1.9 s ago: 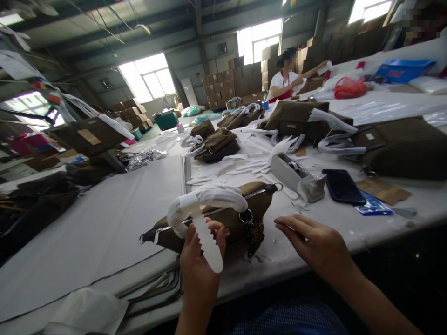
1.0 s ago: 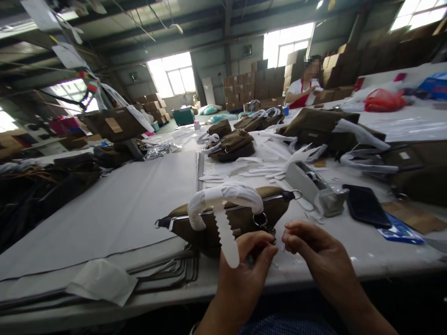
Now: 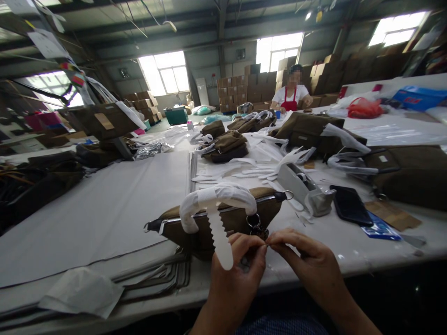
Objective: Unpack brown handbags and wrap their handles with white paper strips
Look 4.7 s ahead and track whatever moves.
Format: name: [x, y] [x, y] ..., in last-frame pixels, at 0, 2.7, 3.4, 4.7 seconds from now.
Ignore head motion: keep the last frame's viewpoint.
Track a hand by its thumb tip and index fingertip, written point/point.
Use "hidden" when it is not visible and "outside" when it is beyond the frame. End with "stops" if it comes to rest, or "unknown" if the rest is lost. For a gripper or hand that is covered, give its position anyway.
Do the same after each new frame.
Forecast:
brown handbag with wrapped handles and charm: [215, 222] [213, 213] [218, 222] [216, 222]
white wrapping paper sheet: hidden [317, 276] [263, 261] [264, 251]
left hand: [261, 248]/[266, 252] [245, 223]/[238, 208] [251, 237]/[237, 223] [259, 242]/[250, 228]
right hand: [271, 244]/[270, 244] [319, 268]/[309, 251] [274, 225]/[254, 226] [264, 230]/[253, 215]

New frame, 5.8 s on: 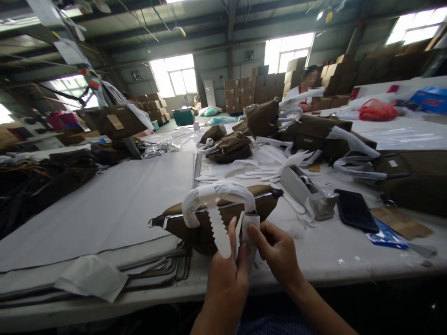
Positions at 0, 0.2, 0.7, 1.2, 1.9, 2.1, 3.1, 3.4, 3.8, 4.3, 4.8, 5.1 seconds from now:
white wrapping paper sheet: [249, 244] [250, 241] [252, 240] [246, 262] [246, 254] [244, 251] [244, 253] [244, 255] [243, 256] [242, 256] [246, 255] [247, 259]
left hand: [244, 245]/[235, 219] [244, 247]/[233, 218] [252, 246]/[236, 216] [244, 242]/[245, 233] [249, 240]/[244, 234] [249, 239]/[243, 233] [248, 239]/[243, 233] [249, 239]/[243, 231] [251, 239]/[246, 229] [247, 239]/[247, 233] [250, 238]/[248, 228] [249, 234]/[250, 231]
right hand: [252, 228]/[261, 245] [254, 224]/[261, 246] [252, 232]/[263, 251] [253, 229]/[259, 248] [318, 187]/[315, 185] [321, 181]/[322, 191] [330, 211]/[332, 214] [294, 239]/[291, 243] [246, 223]/[250, 233] [253, 221]/[261, 239] [259, 230]/[248, 224] [260, 262]/[252, 254]

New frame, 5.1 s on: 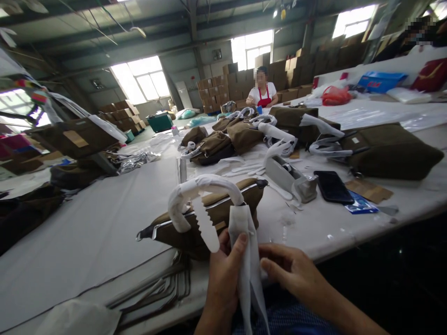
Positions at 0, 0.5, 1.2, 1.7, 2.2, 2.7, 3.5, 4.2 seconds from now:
left hand: [244, 233]/[245, 230] [250, 232]/[244, 233] [238, 270]/[230, 258] unknown
right hand: [259, 259]/[250, 252] [253, 290]/[250, 287] [280, 209]/[273, 204] [306, 162]/[303, 175] [318, 187]/[319, 190] [312, 187]/[314, 190] [288, 249]/[288, 252] [247, 272]/[250, 270]

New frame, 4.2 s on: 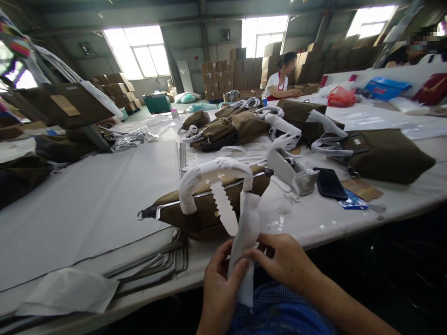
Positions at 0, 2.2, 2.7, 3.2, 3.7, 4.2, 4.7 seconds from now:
brown handbag with wrapped handles and charm: [206, 206] [206, 206] [206, 206] [216, 206] [212, 213] [211, 210] [206, 207]
white wrapping paper sheet: [245, 246] [261, 218] [261, 218] hidden hidden hidden hidden
brown cardboard hang tag: hidden [361, 186] [344, 228] [239, 233] [247, 230] [233, 229] [232, 225]
right hand: [247, 252]/[249, 251] [351, 170]/[352, 175] [325, 185]/[321, 193] [219, 199]/[213, 201] [228, 205]/[222, 199] [228, 215]/[226, 215] [230, 211]/[230, 212]

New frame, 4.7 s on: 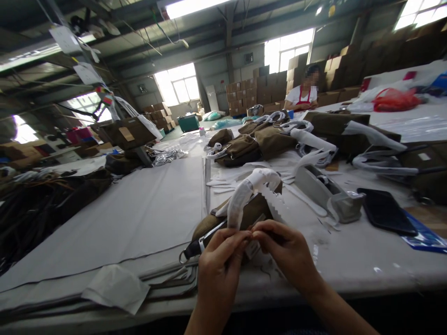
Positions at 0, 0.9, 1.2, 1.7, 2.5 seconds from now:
left hand: [243, 242]/[252, 234] [241, 245]/[247, 234] [241, 246]/[248, 233] [239, 246]/[247, 235] [239, 247]/[242, 241]

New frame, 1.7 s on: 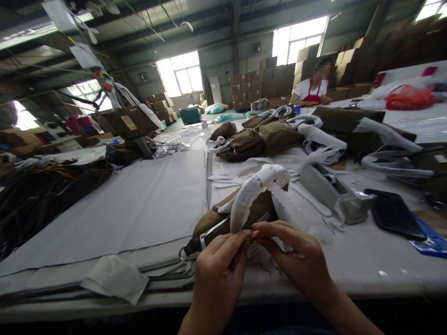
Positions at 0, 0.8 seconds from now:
right hand: [260, 238]/[255, 229] [260, 242]/[251, 238]

